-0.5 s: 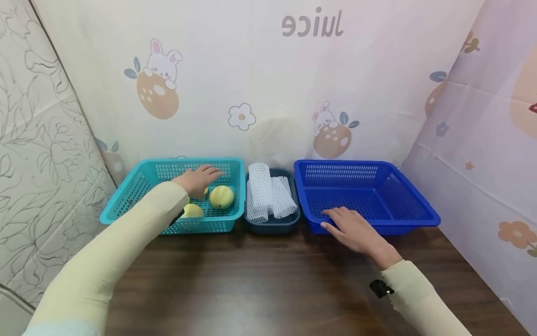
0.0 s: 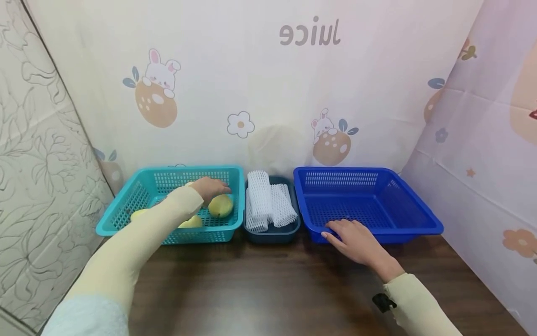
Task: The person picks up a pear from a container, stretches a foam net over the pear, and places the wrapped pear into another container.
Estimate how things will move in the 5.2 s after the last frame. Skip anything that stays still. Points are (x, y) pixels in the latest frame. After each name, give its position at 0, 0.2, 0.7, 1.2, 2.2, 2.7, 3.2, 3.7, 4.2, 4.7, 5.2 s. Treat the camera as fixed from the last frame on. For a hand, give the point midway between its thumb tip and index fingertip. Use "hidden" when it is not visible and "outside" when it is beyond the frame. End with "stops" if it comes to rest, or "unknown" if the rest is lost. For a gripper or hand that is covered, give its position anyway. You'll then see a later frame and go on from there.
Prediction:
yellow pear: (221, 206) (221, 206) (223, 206) (224, 205) (221, 188) (233, 197) (242, 206) (255, 222) (264, 239) (266, 253) (265, 260)
left hand: (227, 199) (231, 202) (231, 204) (229, 207) (228, 195) (243, 203) (256, 212) (270, 227) (280, 247) (279, 260) (277, 268)
right hand: (333, 233) (332, 233) (332, 233) (332, 233) (288, 210) (251, 200) (251, 206) (265, 222) (274, 241) (276, 253) (275, 261)

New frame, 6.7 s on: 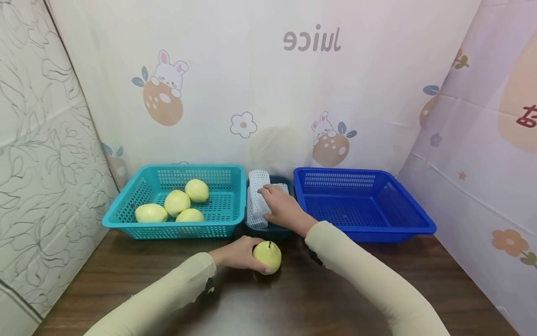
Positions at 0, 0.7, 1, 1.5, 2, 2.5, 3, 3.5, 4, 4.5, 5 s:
white foam net sleeve: (259, 191) (257, 190) (259, 190) (264, 187) (260, 185) (269, 192) (281, 203) (285, 210) (286, 209) (284, 207) (277, 207)
right hand: (269, 205) (265, 199) (270, 189) (276, 173) (282, 168) (294, 173) (305, 184) (308, 191) (308, 190) (306, 190) (298, 195)

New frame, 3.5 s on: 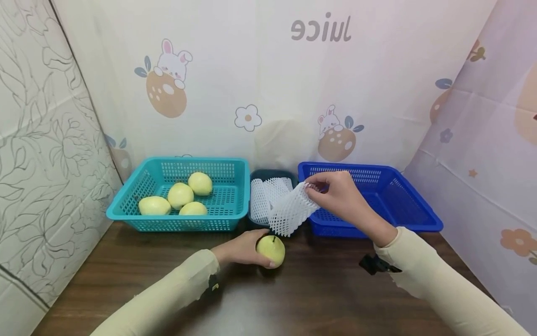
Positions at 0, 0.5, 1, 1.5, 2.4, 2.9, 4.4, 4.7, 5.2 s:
white foam net sleeve: (294, 209) (291, 208) (288, 207) (282, 207) (279, 204) (275, 212) (273, 229) (273, 235) (273, 241)
left hand: (281, 249) (268, 219) (273, 211) (274, 205) (280, 203) (280, 210) (271, 218) (271, 222) (267, 227)
right hand: (314, 187) (314, 187) (312, 186) (304, 191) (290, 214) (288, 218) (290, 225) (291, 234) (291, 241)

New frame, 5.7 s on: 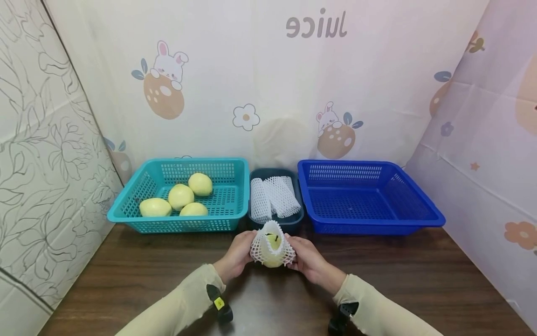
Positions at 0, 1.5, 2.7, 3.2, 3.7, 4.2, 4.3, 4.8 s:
yellow pear: (273, 251) (270, 240) (270, 234) (272, 236) (274, 235) (274, 233) (275, 232) (290, 210)
white foam net sleeve: (272, 245) (270, 238) (270, 233) (272, 236) (274, 234) (274, 232) (275, 230) (290, 208)
right hand: (291, 239) (292, 239) (289, 236) (294, 224) (283, 232) (281, 233) (282, 231) (297, 209)

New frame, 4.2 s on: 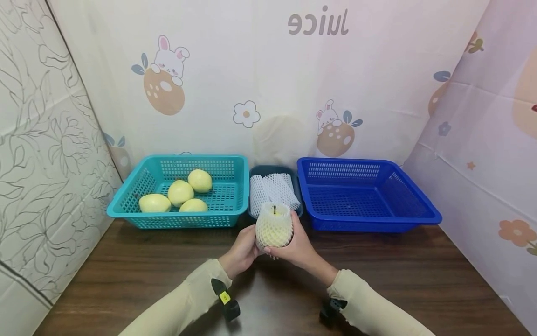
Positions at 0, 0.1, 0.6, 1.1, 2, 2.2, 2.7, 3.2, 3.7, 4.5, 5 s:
yellow pear: (274, 230) (275, 229) (291, 206) hidden (349, 154) (343, 157) (333, 164) (325, 169) (321, 173) (337, 195) (337, 195)
white foam net sleeve: (274, 229) (275, 227) (290, 205) (321, 176) (337, 152) (334, 155) (326, 171) (320, 179) (319, 185) (340, 207) (340, 207)
left hand: (275, 224) (275, 224) (277, 223) (251, 194) (252, 211) stops
right hand: (282, 229) (282, 227) (297, 206) (326, 179) (348, 158) (347, 161) (343, 174) (337, 182) (334, 184) (336, 176) (333, 177)

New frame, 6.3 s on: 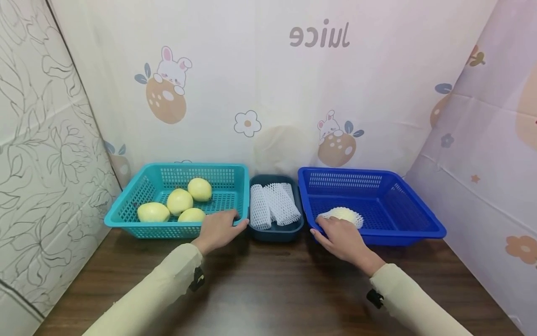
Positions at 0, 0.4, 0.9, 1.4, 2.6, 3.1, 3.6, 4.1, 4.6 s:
yellow pear: (200, 189) (200, 189) (200, 189) (200, 189) (203, 191) (203, 192) (207, 187) (213, 183) (221, 188)
left hand: (250, 224) (250, 225) (240, 207) (216, 178) (211, 191) (209, 191) (213, 189) (220, 185) (229, 191)
right hand: (323, 230) (323, 229) (324, 230) (322, 231) (322, 233) (321, 232) (321, 231) (317, 219) (279, 203)

